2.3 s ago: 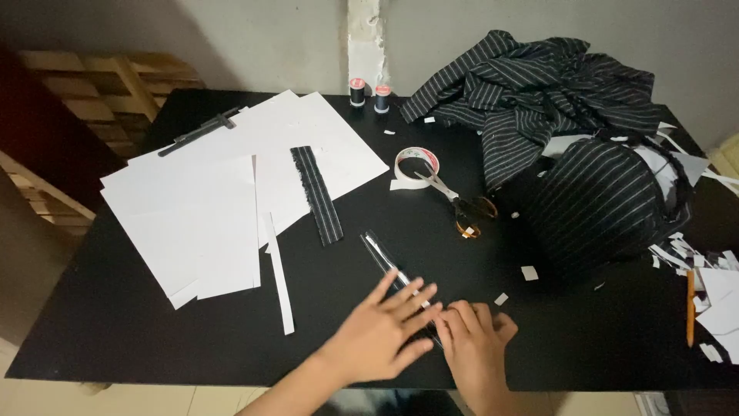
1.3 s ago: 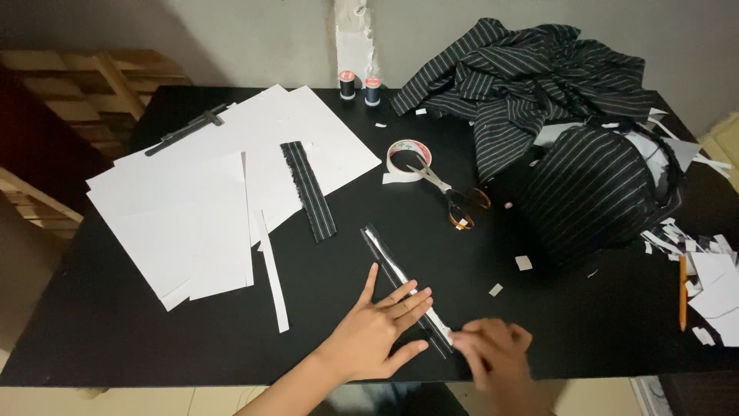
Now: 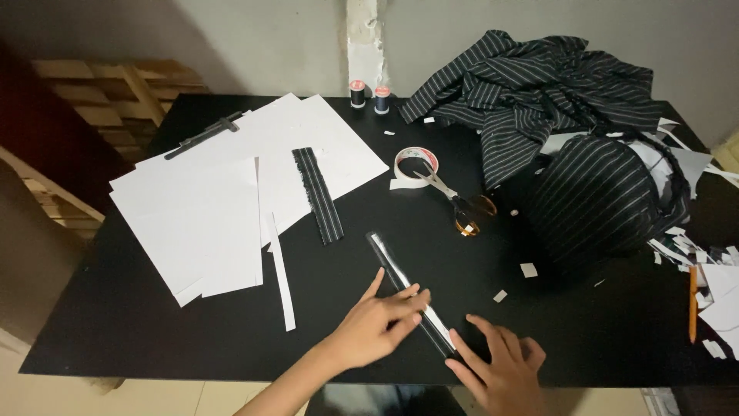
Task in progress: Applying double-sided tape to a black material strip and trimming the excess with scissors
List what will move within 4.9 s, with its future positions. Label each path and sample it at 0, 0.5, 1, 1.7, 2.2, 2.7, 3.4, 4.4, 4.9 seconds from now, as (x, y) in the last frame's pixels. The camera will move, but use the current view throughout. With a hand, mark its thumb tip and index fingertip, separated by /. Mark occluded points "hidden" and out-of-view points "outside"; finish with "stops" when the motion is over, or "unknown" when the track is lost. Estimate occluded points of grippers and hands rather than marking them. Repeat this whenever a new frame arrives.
black pinstriped fabric strip with white tape: (413, 295) (427, 320) (445, 320) (426, 277) (399, 242) (395, 220) (408, 226) (426, 169) (408, 134)
left hand: (419, 319)/(434, 302) (383, 289)/(389, 273) (386, 308)/(388, 300) (376, 264)/(379, 265) (345, 239)/(348, 235) (361, 219)/(363, 219) (376, 226)/(378, 234) (419, 124)/(394, 146) (410, 99)/(406, 115)
right hand: (452, 367)/(452, 331) (501, 346)/(488, 320) (519, 319)/(508, 300) (455, 283)/(449, 279) (485, 232)/(481, 231) (377, 216)/(370, 214) (392, 236)/(390, 216) (417, 164)/(406, 176) (412, 144)/(414, 132)

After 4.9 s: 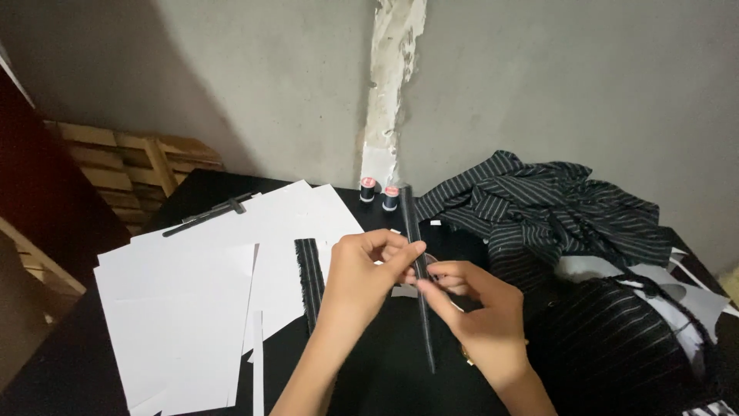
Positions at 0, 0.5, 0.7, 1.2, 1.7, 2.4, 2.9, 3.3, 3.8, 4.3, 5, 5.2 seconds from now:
black pinstriped fabric strip with white tape: (420, 277) (437, 279) (437, 264) (460, 254) (452, 258) (451, 284) (452, 392) outside outside outside outside outside
left hand: (425, 245)/(420, 259) (434, 259)/(425, 247) (430, 275)/(434, 255) (447, 262)/(452, 259) (458, 260)/(449, 253) (446, 287)/(439, 285) outside outside outside outside/(374, 399) outside/(406, 408) outside/(403, 415)
right hand: (423, 286)/(427, 274) (438, 280)/(429, 270) (446, 270)/(444, 268) (465, 262)/(461, 260) (461, 262)/(457, 262) (476, 261)/(473, 271) (485, 370)/(480, 367) outside/(440, 395) outside outside (460, 368)/(451, 352) (444, 379)/(418, 353)

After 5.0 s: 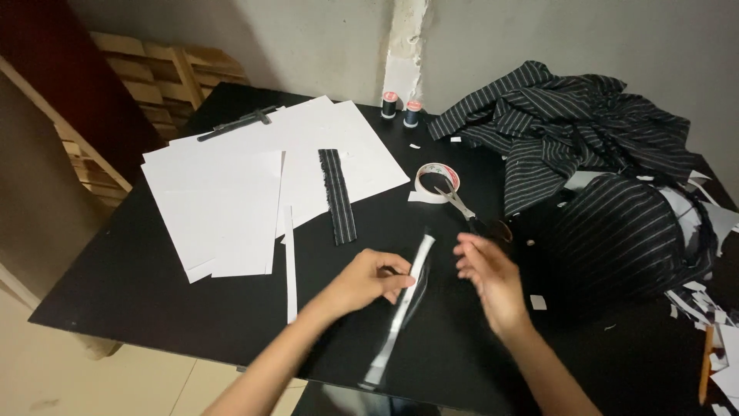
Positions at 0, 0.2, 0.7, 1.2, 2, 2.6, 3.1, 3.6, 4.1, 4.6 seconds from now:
black pinstriped fabric strip with white tape: (402, 310) (381, 306) (374, 272) (372, 274) (366, 282) (360, 279) (367, 276) stops
left hand: (413, 283)/(418, 276) (409, 293)/(415, 283) (395, 309)/(423, 276) (400, 306)/(420, 284) (423, 329)/(424, 292) (424, 331)/(418, 297) (426, 339)/(421, 294) (428, 346)/(423, 300) (433, 340)/(420, 287) (407, 320)/(398, 278)
right hand: (468, 246)/(461, 237) (454, 246)/(431, 234) (437, 290)/(433, 283) (435, 295)/(432, 295) (434, 283)/(434, 291) (408, 283)/(401, 282) (397, 281)/(390, 275) (396, 267)/(399, 276) (422, 287)/(427, 287) (433, 286)/(433, 274)

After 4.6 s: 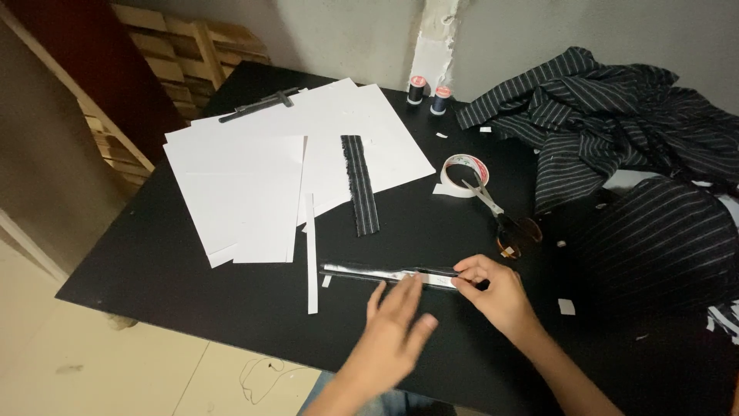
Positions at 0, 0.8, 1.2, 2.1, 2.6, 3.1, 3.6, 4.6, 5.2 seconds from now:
left hand: (431, 321)/(422, 276) (400, 301)/(393, 267) (393, 305)/(394, 264) (396, 304)/(393, 260) (395, 304)/(392, 259) (398, 306)/(392, 258) (399, 307)/(393, 259) (397, 297)/(386, 251) (423, 317)/(415, 270)
right hand: (455, 284)/(456, 272) (454, 282)/(455, 271) (456, 281)/(446, 245) (415, 262)/(406, 254) (413, 261)/(408, 253) (414, 269)/(406, 261) (437, 275)/(410, 265) (438, 273)/(430, 261) (448, 273)/(437, 267)

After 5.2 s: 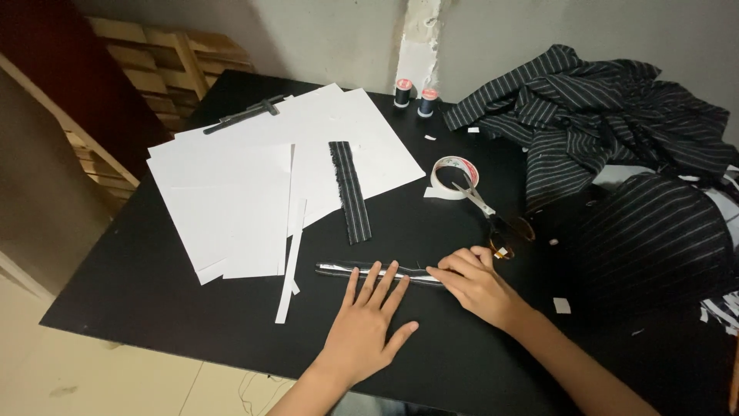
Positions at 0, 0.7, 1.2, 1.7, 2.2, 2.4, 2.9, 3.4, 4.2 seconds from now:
black pinstriped fabric strip with white tape: (388, 274) (390, 273) (386, 274) (382, 273) (368, 275) (370, 276) (396, 272) (396, 266) (396, 260)
long narrow white paper strip: (292, 262) (292, 262) (292, 262) (281, 262) (272, 263) stops
left hand: (418, 325)/(408, 277) (420, 328)/(408, 278) (409, 321)/(403, 272) (348, 296)/(344, 258) (344, 295)/(340, 257) (340, 295)/(333, 252) (369, 260)/(370, 259) (355, 261)/(367, 261) (319, 277)/(338, 266)
right hand: (441, 277)/(430, 272) (483, 274)/(452, 254) (437, 314)/(427, 269) (450, 302)/(440, 267) (395, 296)/(376, 265) (443, 295)/(426, 263) (426, 273)/(425, 267) (433, 263)/(429, 265) (481, 257)/(458, 253)

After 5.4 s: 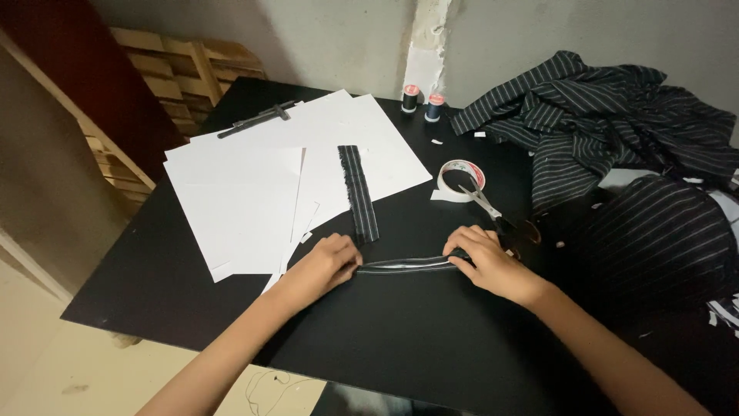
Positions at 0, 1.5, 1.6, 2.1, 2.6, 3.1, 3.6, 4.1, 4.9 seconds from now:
black pinstriped fabric strip with white tape: (406, 265) (416, 268) (426, 276) (440, 295) stops
scissors with amber handles: (498, 217) (498, 217) (498, 217) (498, 217) (498, 217) (503, 215) (490, 245) (470, 210) (465, 220)
roll of white double-sided tape: (461, 180) (461, 180) (461, 180) (461, 180) (461, 180) (463, 178) (472, 165) (461, 163) (453, 164)
left hand: (356, 270)/(355, 270) (363, 245)/(365, 248) (365, 251)/(368, 251) (355, 255)/(361, 237) (417, 287)/(426, 271) (441, 196)/(434, 187) (470, 159)/(465, 163) (458, 163)/(450, 164) (440, 177)/(439, 176)
right hand: (451, 260)/(449, 258) (477, 287)/(469, 294) (488, 303)/(490, 318) (515, 317)/(490, 307) (542, 241)/(545, 229) (506, 235)/(524, 232) (503, 245)/(482, 292) (476, 205)/(461, 247) (476, 201)/(463, 255)

